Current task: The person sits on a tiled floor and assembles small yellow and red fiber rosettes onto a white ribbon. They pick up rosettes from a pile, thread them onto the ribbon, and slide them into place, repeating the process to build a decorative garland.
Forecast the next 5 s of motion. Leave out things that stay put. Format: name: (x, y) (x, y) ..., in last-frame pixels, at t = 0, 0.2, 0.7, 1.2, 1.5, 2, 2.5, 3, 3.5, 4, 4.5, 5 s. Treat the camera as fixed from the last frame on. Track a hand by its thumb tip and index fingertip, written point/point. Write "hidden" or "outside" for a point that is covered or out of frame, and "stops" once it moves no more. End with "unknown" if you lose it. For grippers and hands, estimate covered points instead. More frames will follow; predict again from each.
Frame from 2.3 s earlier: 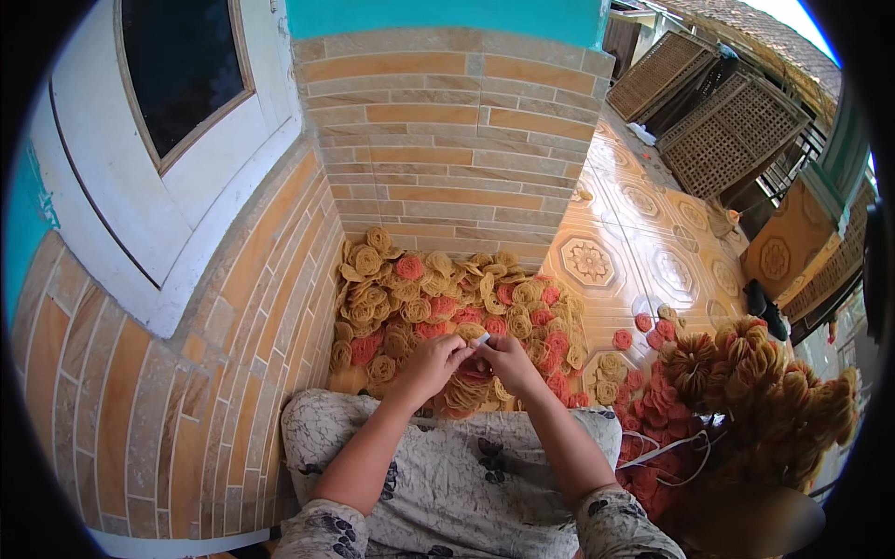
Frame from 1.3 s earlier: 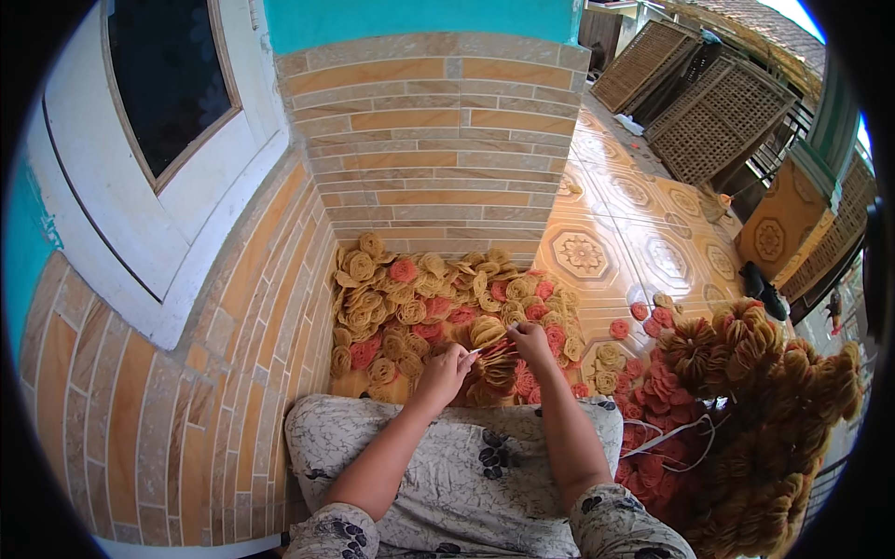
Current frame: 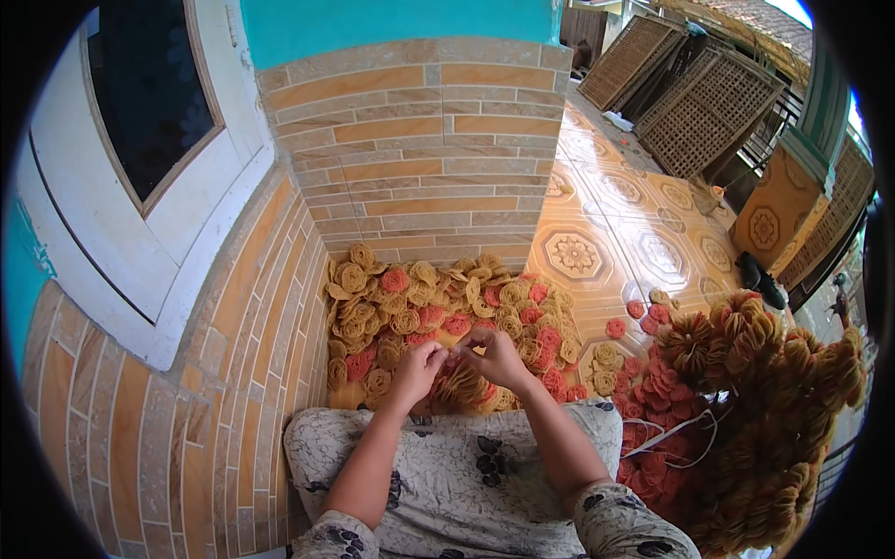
ring bundle of yellow and red rosettes: (463, 383) (461, 387) (458, 388) (457, 392) (460, 391) (462, 377) (419, 391) (665, 429) hidden (813, 475) stops
white ribbon strip: (657, 439) (657, 439) (657, 439) (657, 439) (657, 439) (657, 439) (657, 439) (657, 439) (657, 439) (657, 439) (650, 440) (674, 359)
left hand: (448, 351)/(450, 357) (451, 362)/(446, 357) (445, 363)/(440, 361) (436, 365)/(435, 362) (448, 363)/(442, 364) (447, 393)/(438, 395) (365, 367)/(409, 374) (505, 387)/(532, 394) (459, 367)/(477, 362) (441, 374)/(454, 365) (418, 394)/(430, 385) (510, 382)/(521, 373)
right hand: (460, 348)/(463, 349) (452, 357)/(454, 354) (456, 363)/(454, 358) (447, 365)/(450, 360) (451, 352)/(455, 357) (472, 337)/(479, 342) (459, 366)/(464, 331) (679, 474)/(715, 401) unknown

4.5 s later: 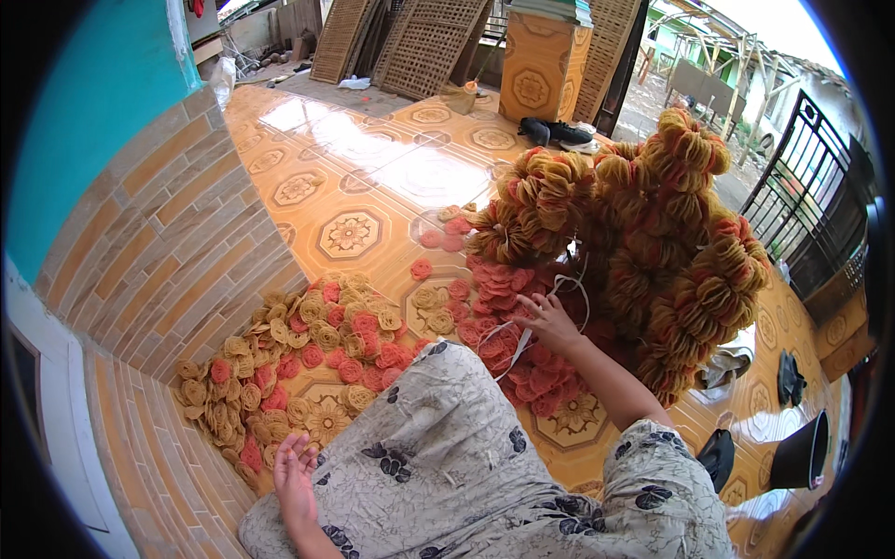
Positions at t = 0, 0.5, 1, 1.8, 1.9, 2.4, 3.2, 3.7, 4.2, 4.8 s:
white ribbon strip: (585, 302) (585, 302) (585, 302) (585, 302) (585, 302) (585, 302) (529, 302) (477, 299) (463, 213) (432, 263)
white ribbon strip: (524, 337) (456, 274) (332, 328) (346, 322) (347, 328) (328, 379) (394, 426) (326, 441) stops
white ribbon strip: hidden (484, 276) (367, 352) (390, 436) (387, 433) (371, 444) hidden hidden hidden hidden
left hand: (288, 451)/(293, 436) (316, 401)/(323, 387) (331, 342)/(326, 319) (330, 416)/(347, 425) (325, 422)/(343, 430) (304, 433)/(316, 432) (397, 452)/(401, 439) (401, 442)/(408, 431) (408, 447)/(393, 417) (371, 412)/(364, 396)
right hand: (534, 327)/(525, 322) (479, 247)/(477, 249) (364, 351)/(368, 357) (347, 267)/(351, 274) (358, 254)/(361, 263) (379, 309)/(382, 302) (552, 328)/(552, 318) (486, 317)/(481, 325) (516, 221)/(508, 236) (485, 277)/(474, 276)

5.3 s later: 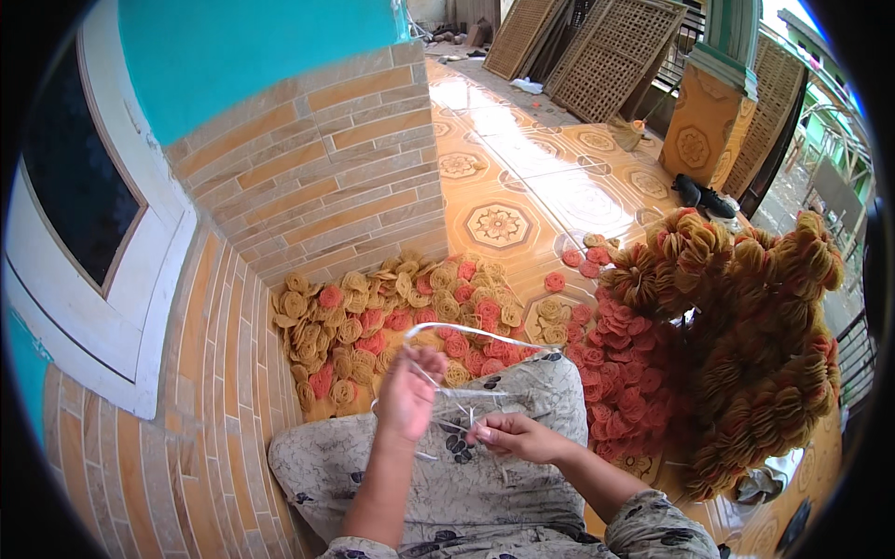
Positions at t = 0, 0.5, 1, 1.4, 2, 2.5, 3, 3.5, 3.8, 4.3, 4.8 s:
white ribbon strip: (434, 328) (198, 388) (239, 378) (250, 374) (463, 442) stops
white ribbon strip: (468, 394) (468, 394) (491, 375) (694, 288) (704, 295) (582, 339) (489, 388) (412, 356) (373, 335) (320, 272) (394, 313)
white ribbon strip: hidden (508, 405) (510, 373) (680, 342) (696, 325) (584, 332) (504, 383) (442, 367) (408, 348) (330, 285) (414, 308)
left hand: (400, 350)/(412, 357) (195, 420)/(207, 419) (228, 407)/(244, 409) (238, 403)/(252, 404) (543, 454)/(540, 413) (529, 417)/(531, 432) (479, 408)/(483, 426) (376, 371)/(386, 388) (335, 339)/(345, 355) (309, 273)/(330, 287) (376, 331)/(395, 351)
right hand: (486, 427)/(480, 443) (620, 350)/(624, 328) (599, 352)/(592, 352) (778, 212)/(771, 206) (785, 218)/(770, 203) (666, 255)/(659, 253) (501, 420)/(517, 414) (548, 420)/(552, 419) (671, 400)/(674, 400) (675, 437)/(685, 436) (420, 352)/(386, 346)

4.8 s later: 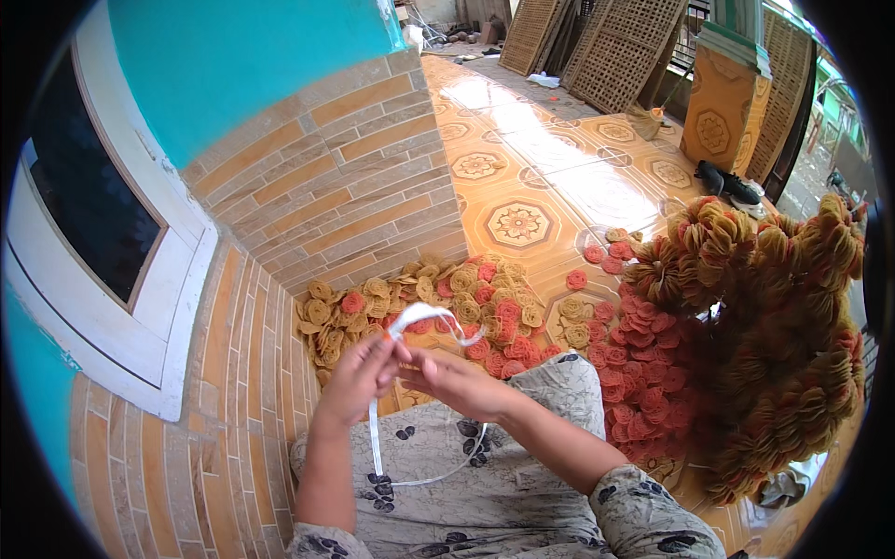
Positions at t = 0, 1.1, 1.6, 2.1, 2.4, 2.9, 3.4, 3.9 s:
white ribbon strip: (406, 319) (484, 319) (481, 330) (482, 324) (484, 334) (485, 333) (481, 340) (458, 354)
white ribbon strip: (424, 313) (503, 297) (499, 308) (496, 302) (498, 306) (503, 308) (492, 309) (491, 319)
left hand: (383, 337)/(403, 356) (447, 358)/(458, 354) (434, 363)/(441, 355) (456, 371)/(466, 371) (456, 373)/(461, 378) (425, 366)/(431, 360) (457, 371)/(458, 354) (400, 346)/(404, 343)
right hand: (426, 356)/(396, 351) (485, 308)/(473, 308) (502, 300)/(490, 301) (483, 312)/(474, 315) (494, 305)/(485, 309) (519, 291)/(508, 292) (487, 315)/(476, 316) (497, 305)/(485, 308)

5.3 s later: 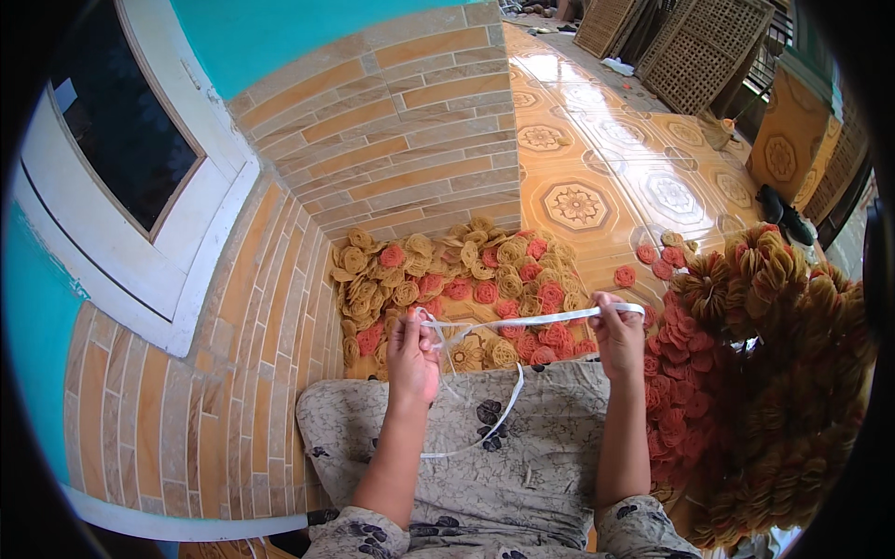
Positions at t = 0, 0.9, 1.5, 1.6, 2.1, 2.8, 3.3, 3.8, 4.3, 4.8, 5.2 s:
white ribbon strip: (461, 326) (368, 337) (332, 349) (336, 354) (385, 400) (479, 332) (447, 365) (449, 355) stops
white ribbon strip: (566, 316) (677, 347) (688, 423) stops
left hand: (410, 314)/(418, 319) (297, 316)/(304, 314) (291, 317)/(300, 320) (298, 324)/(307, 329) (318, 400)/(318, 401) (271, 342)/(250, 326) (482, 360)/(475, 355) (477, 354)/(473, 355) (475, 348)/(469, 350) (476, 344)/(468, 344) (470, 339)/(464, 338)
right hand: (607, 298)/(597, 295) (734, 341)/(730, 342) (471, 417)/(467, 369) (377, 419)/(367, 364) (447, 395)/(451, 406) (538, 329)/(542, 334) (491, 362)/(496, 363) (488, 347)/(495, 351) (491, 329)/(497, 338) (473, 342)/(481, 337) (476, 335)/(482, 332)

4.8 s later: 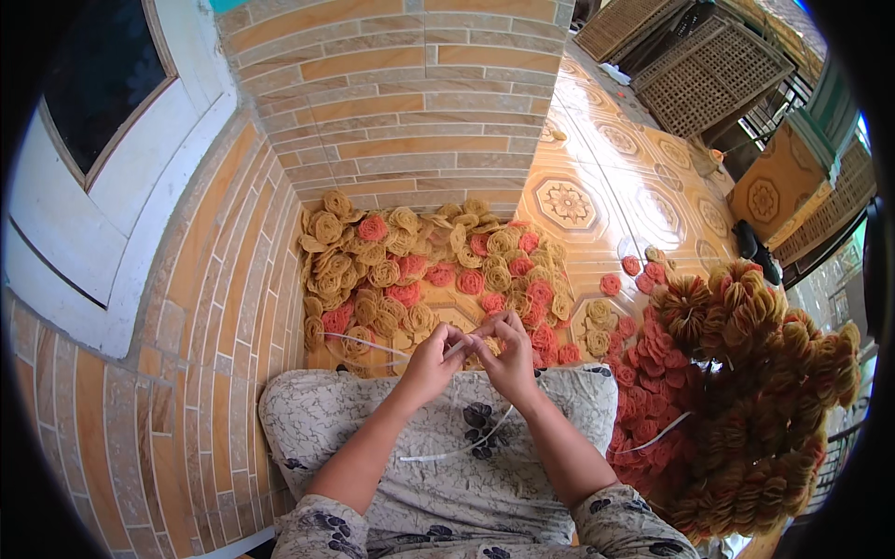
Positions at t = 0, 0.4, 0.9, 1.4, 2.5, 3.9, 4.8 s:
white ribbon strip: (441, 352) (436, 349) (435, 348) (434, 346) (440, 352) (426, 338) (418, 341)
left hand: (470, 344)/(460, 341) (467, 338)/(458, 336) (467, 340)/(470, 342) (457, 332)/(466, 324) (478, 344)/(471, 334) (448, 311)/(452, 311) (441, 310)/(444, 316)
right hand: (469, 341)/(478, 337) (476, 335)/(481, 332) (477, 338)/(482, 334) (479, 337)/(484, 333) (487, 330)/(497, 317) (524, 273)/(525, 273) (467, 313)/(472, 313)

